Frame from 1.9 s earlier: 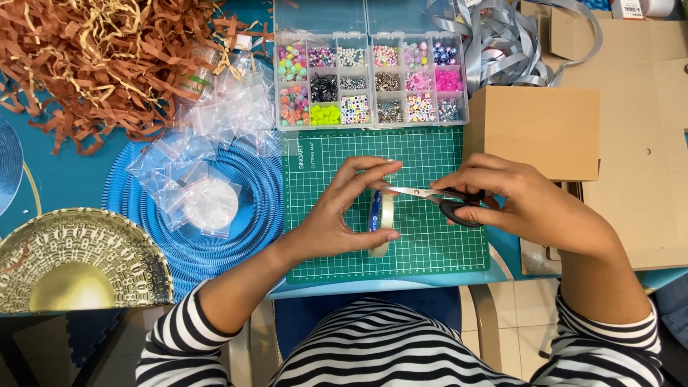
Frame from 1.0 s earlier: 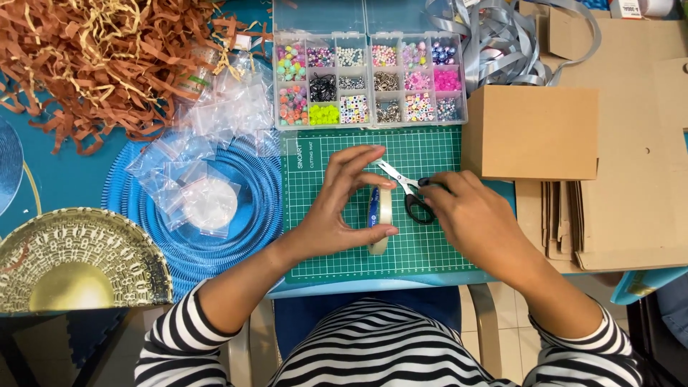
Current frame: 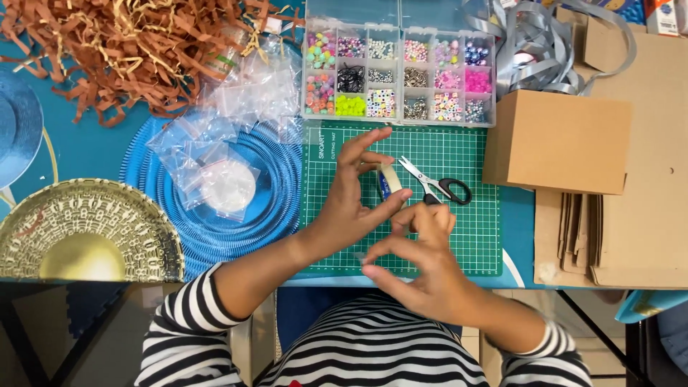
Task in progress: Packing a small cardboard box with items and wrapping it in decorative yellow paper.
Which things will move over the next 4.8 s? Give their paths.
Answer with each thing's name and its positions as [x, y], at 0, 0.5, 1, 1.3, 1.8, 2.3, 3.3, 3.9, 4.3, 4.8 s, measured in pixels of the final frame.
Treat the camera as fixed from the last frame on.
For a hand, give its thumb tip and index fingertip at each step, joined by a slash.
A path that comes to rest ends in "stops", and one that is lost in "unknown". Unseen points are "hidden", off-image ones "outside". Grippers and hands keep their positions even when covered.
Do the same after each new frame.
black-handled scissors: [433, 185] [433, 185] [433, 185] [433, 185] [433, 185] [433, 185] [476, 197] [476, 191] [462, 189] [463, 185]
roll of clear tape: [390, 188] [387, 190] [394, 197] [402, 204] [403, 202] [404, 208] [403, 198] [402, 203] stops
left hand: [407, 195]/[380, 138] [403, 192]/[371, 144] [412, 208]/[383, 153] [419, 217]/[389, 162] [420, 223]/[392, 171] [417, 214]/[419, 183] [413, 200]/[416, 156] [414, 205]/[420, 157] [416, 209]/[423, 160] [416, 211]/[421, 151]
right hand: [363, 270]/[364, 261] [346, 248]/[361, 247] [393, 233]/[410, 230] [406, 174]/[407, 156] [411, 175]/[417, 175] [424, 168]/[427, 164] [487, 227]/[473, 187] [496, 219]/[472, 181] [481, 212]/[458, 176] [481, 204]/[456, 177]

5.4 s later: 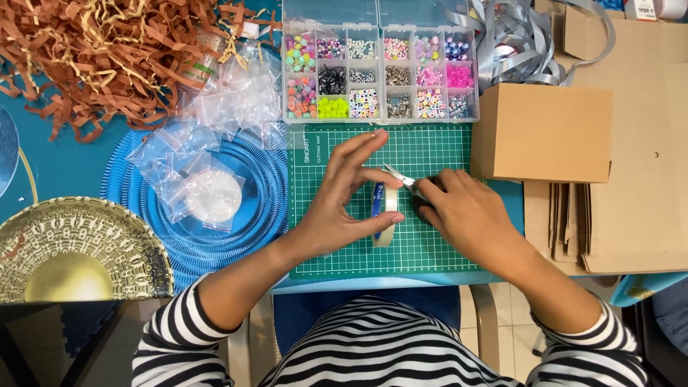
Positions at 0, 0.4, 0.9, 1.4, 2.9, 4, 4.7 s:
black-handled scissors: [415, 187] [409, 185] [409, 185] [409, 185] [408, 187] [613, 171] [614, 172]
roll of clear tape: [385, 212] [386, 210] [391, 237] [516, 217] [521, 219] stops
left hand: [401, 217]/[386, 137] [402, 214]/[383, 141] [395, 205]/[360, 123] [342, 197]/[358, 134] [355, 169]/[344, 129] [392, 176]/[394, 147] outside
right hand: [423, 209]/[424, 189] [408, 203]/[399, 182] [378, 283]/[386, 274] [486, 239]/[509, 221] [382, 221]/[399, 197] [628, 188]/[654, 168] [440, 243]/[431, 240]

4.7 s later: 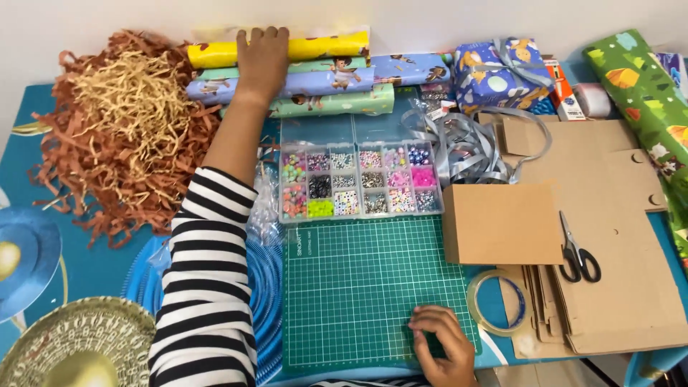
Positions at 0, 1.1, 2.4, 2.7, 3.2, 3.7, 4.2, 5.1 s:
small brown cardboard box: [503, 224] [503, 224] [503, 224] [503, 224] [513, 223] [456, 295] [381, 280] [364, 273]
yellow patterned wrapping paper: [282, 49] [365, 269] [340, 221] [344, 246] [351, 258] [348, 277] [349, 287] [356, 289]
left hand: [279, 55]/[284, 34] [351, 277]/[356, 311] [348, 247]/[346, 227] [352, 302]/[355, 270] [349, 321]/[348, 325] [355, 342]/[355, 345] [362, 364]/[377, 353] [361, 384]/[362, 381]
right hand: [417, 329]/[409, 327] [411, 285]/[419, 252] [405, 335]/[401, 320] [516, 279]/[529, 194] [537, 270]/[529, 203] [497, 326]/[462, 259] [411, 331]/[395, 260] [410, 210]/[400, 211]

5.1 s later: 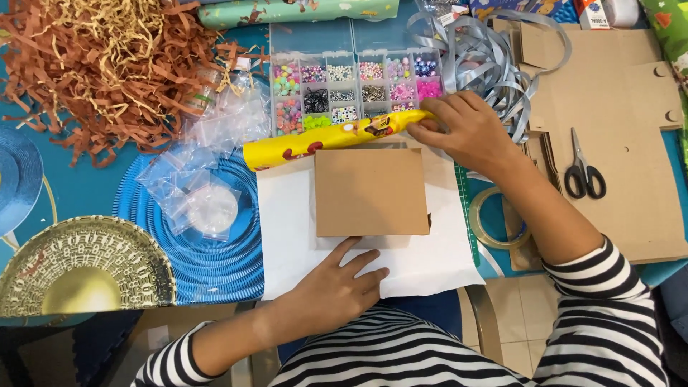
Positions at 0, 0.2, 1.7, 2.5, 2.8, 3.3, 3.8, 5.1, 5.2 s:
small brown cardboard box: [371, 192] [371, 192] [380, 193] [374, 173] [357, 149] [357, 149] [357, 149] [370, 147] [370, 147]
yellow patterned wrapping paper: [363, 206] [361, 206] [366, 209] [369, 230] [363, 208] [365, 187] [365, 184] [372, 189] [372, 187]
left hand: [369, 293]/[369, 291] [369, 292]/[366, 292] [366, 252]/[383, 212] [365, 223]/[390, 186] [314, 168]/[332, 150] [288, 148]/[300, 109] [297, 99]/[294, 75] [351, 184]/[339, 132] [349, 181]/[338, 137]
right hand: [420, 127]/[410, 123] [408, 140]/[409, 114] [411, 255]/[412, 249] [399, 307]/[398, 305] [400, 226]/[403, 211] [389, 178]/[386, 151] [388, 182]/[389, 151] [392, 177]/[396, 132] [390, 170]/[396, 131]

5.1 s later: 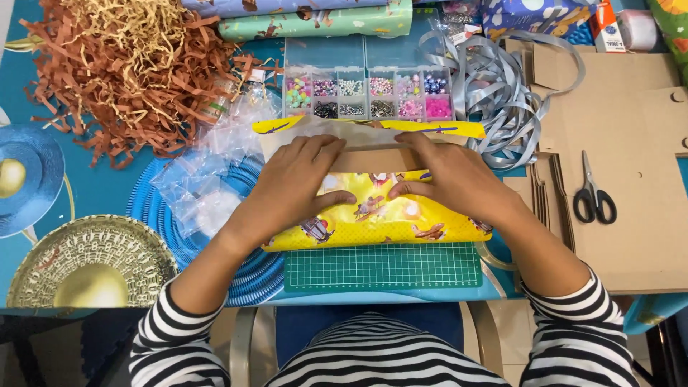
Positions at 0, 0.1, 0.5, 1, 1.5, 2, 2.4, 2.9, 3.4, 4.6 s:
left hand: [352, 196]/[344, 145] [351, 193]/[343, 150] [347, 173]/[344, 154] [344, 169]/[343, 152] [344, 169]/[342, 152] [344, 171]/[348, 155] [340, 164]/[348, 154] [382, 219]/[391, 201] [381, 213]/[387, 196] [391, 232]/[388, 200]
right hand: [393, 191]/[400, 147] [392, 184]/[400, 146] [390, 180]/[396, 146] [429, 144]/[421, 111] [426, 172]/[421, 138] [396, 196]/[397, 159] [395, 193]/[396, 161] [394, 190]/[396, 161] [365, 242]/[354, 227] [388, 237]/[383, 228]

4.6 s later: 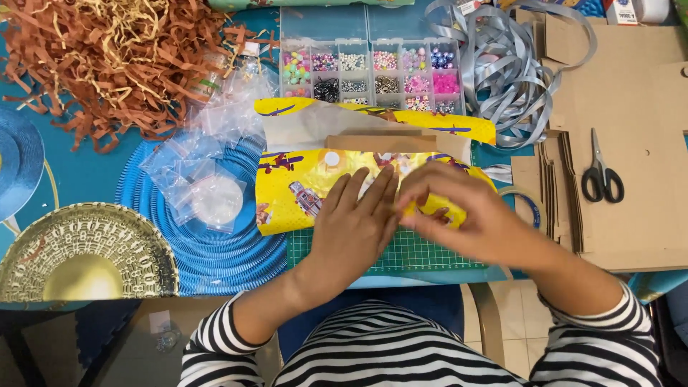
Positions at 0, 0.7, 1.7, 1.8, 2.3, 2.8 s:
right hand: [404, 219]/[398, 209] [414, 173]/[374, 147] [421, 181]/[389, 147] [417, 188]/[390, 149] [396, 174]/[387, 159] [395, 158]/[374, 142]

